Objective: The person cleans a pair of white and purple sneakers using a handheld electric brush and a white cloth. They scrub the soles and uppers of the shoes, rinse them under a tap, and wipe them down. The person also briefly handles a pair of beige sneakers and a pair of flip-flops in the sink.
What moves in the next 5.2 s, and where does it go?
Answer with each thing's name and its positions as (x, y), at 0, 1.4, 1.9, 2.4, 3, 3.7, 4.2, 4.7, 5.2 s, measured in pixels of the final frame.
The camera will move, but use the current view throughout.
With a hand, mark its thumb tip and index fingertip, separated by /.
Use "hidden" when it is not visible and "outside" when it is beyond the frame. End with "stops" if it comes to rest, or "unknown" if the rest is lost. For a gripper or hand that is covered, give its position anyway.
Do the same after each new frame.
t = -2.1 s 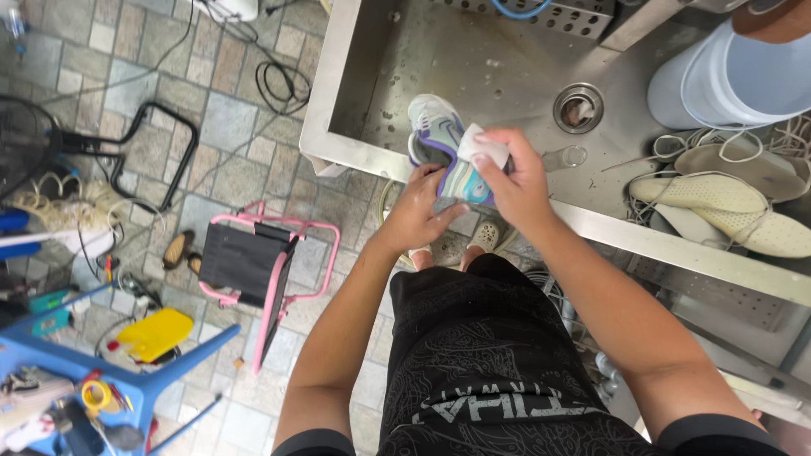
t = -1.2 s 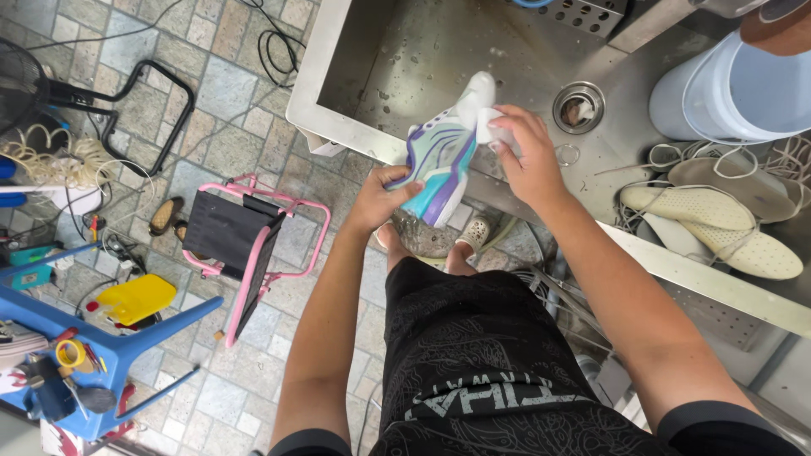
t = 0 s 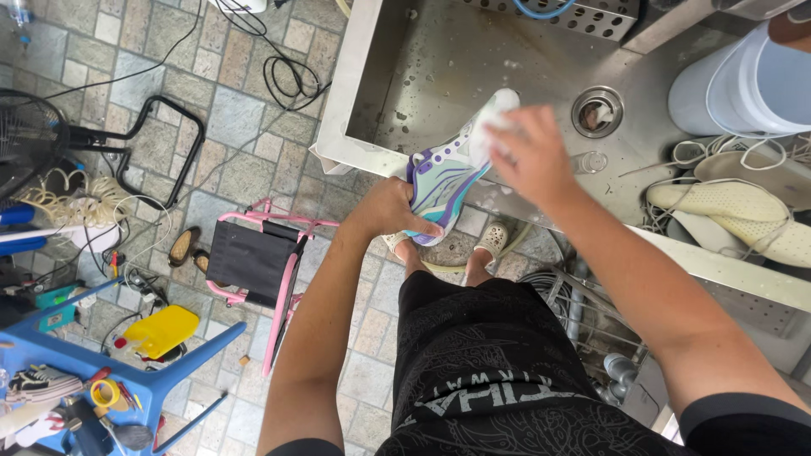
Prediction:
white, purple and teal sneaker: (456, 165) (560, 215) (665, 409) (767, 430) stops
white cleaning sponge: (484, 137) (677, 250) outside outside outside (662, 388) (710, 434) outside outside
left hand: (434, 237)/(417, 210) (491, 232)/(495, 219) (615, 406)/(636, 388) outside outside (661, 383)/(652, 356) (681, 428)/(716, 417) (717, 455)/outside outside
right hand: (491, 151)/(486, 129) (655, 261)/(679, 254) outside outside outside outside outside outside outside

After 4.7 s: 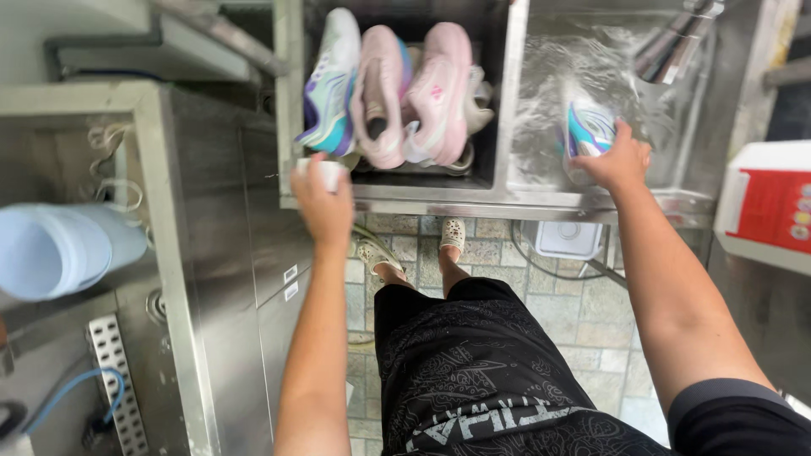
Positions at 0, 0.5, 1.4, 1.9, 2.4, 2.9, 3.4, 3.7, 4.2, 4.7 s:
white, purple and teal sneaker: (587, 127) (659, 127) (660, 124) (664, 117) (614, 138) (617, 110) (589, 109) (611, 93) (570, 103) (448, 120)
white cleaning sponge: (324, 174) (561, 109) (514, 145) (517, 128) (549, 122) (320, 192) (282, 190) (287, 186) stops
left hand: (347, 171)/(325, 153) (563, 132)/(571, 104) (514, 149)/(508, 142) (526, 146)/(510, 138) (552, 138)/(536, 103) (319, 187)/(313, 189) (283, 183)/(274, 185) (285, 184)/(275, 178) (274, 200)/(264, 194) (269, 237)/(267, 228)
right hand: (571, 168)/(623, 120) (618, 170)/(666, 144) (619, 169)/(659, 142) (622, 166)/(668, 137) (593, 173)/(631, 129) (581, 163)/(603, 115) (619, 107)/(633, 92) (652, 113)/(641, 98) (615, 123)/(614, 110) (490, 142)/(484, 137)

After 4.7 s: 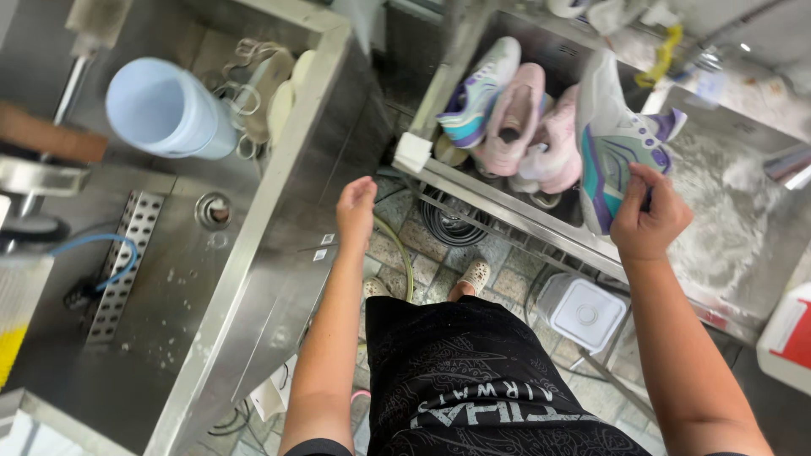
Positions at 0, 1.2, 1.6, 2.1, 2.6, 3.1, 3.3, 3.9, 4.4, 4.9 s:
white, purple and teal sneaker: (617, 142) (81, 369) (58, 378) (58, 388) (78, 379) (123, 350) (112, 349) (109, 351) (125, 359) (111, 348)
left hand: (371, 186)/(369, 179) (96, 366)/(76, 379) (90, 384)/(34, 418) (83, 386)/(30, 418) (99, 379)/(67, 396) (98, 353)/(134, 348) (86, 351)/(107, 323) (78, 346)/(93, 318) (79, 359)/(85, 337) (95, 342)/(112, 316)
right hand: (639, 174)/(635, 168) (130, 349)/(112, 336) (116, 346)/(88, 333) outside outside (111, 375)/(130, 329) (75, 372)/(100, 337) (82, 376)/(93, 340) (156, 378)/(140, 344) (67, 380)/(77, 346)

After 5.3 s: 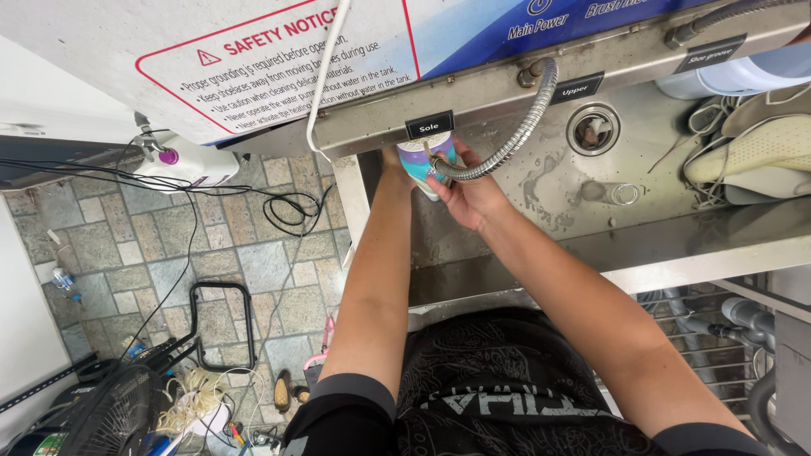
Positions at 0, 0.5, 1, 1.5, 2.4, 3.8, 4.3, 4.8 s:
white, purple and teal sneaker: (428, 160) (431, 160) (431, 158) (426, 158) (447, 187) (448, 167) (476, 192) (459, 167)
left hand: (382, 125)/(419, 117) (405, 139)/(436, 132) (401, 137)/(434, 128) (394, 122)/(424, 113) (396, 139)/(424, 127) (399, 118)/(423, 109) (414, 149)/(437, 135) (418, 117)/(438, 112)
right hand: (441, 156)/(443, 133) (441, 137)/(438, 133) (441, 138)/(437, 130) (442, 151)/(446, 130) (485, 227)/(480, 197) (485, 179)/(480, 163) (532, 239)/(515, 205) (491, 161)/(484, 151)

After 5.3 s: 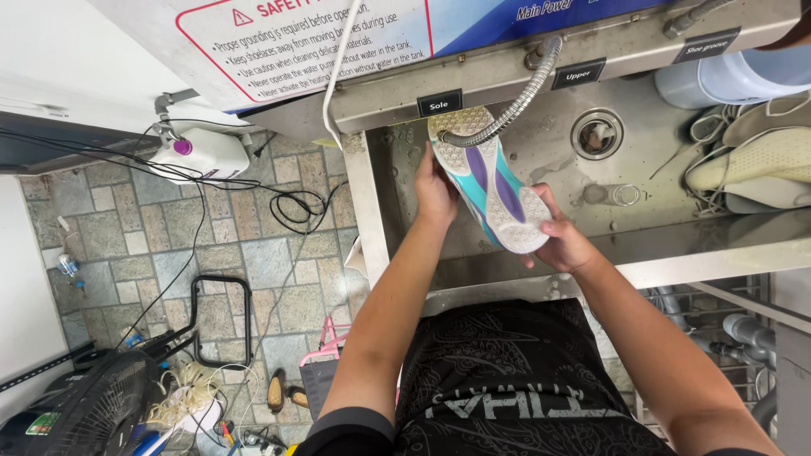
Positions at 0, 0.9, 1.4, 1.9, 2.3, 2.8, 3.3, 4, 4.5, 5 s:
white, purple and teal sneaker: (488, 181) (481, 178) (457, 183) (452, 179) (477, 172) (456, 143) (491, 191) (540, 221) (394, 282) (344, 291)
left hand: (426, 144)/(449, 134) (458, 159)/(443, 151) (460, 180)/(454, 176) (457, 172)/(459, 164) (413, 152)/(436, 158) (395, 100)/(419, 87) (437, 164)/(454, 147) (497, 236)/(476, 209) (357, 335)/(343, 315) (305, 313)/(289, 292)
right hand: (544, 223)/(530, 198) (504, 248)/(504, 193) (498, 233)/(478, 211) (489, 238)/(482, 203) (525, 190)/(484, 184) (505, 163)/(481, 164) (558, 210)/(513, 208) (577, 191)/(564, 177) outside (463, 127)/(488, 90)

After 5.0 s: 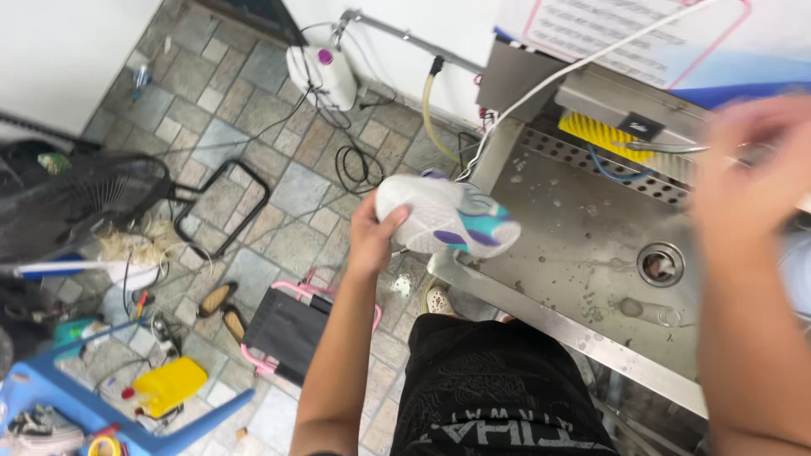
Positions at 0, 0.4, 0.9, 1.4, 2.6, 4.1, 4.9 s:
white, purple and teal sneaker: (446, 217) (463, 158) (435, 186) (331, 211) (457, 226) (452, 219) (451, 219)
blue electric spray gun with white bottle: hidden hidden hidden hidden (621, 277) (589, 289) (568, 302)
left hand: (407, 210)/(401, 189) (463, 204)/(414, 138) (422, 223)/(395, 175) (331, 252)/(288, 216) (461, 257)/(439, 212) (458, 252)/(430, 207) (443, 248)/(424, 205)
right hand: (671, 137)/(717, 119) (471, 173)/(473, 138) unknown

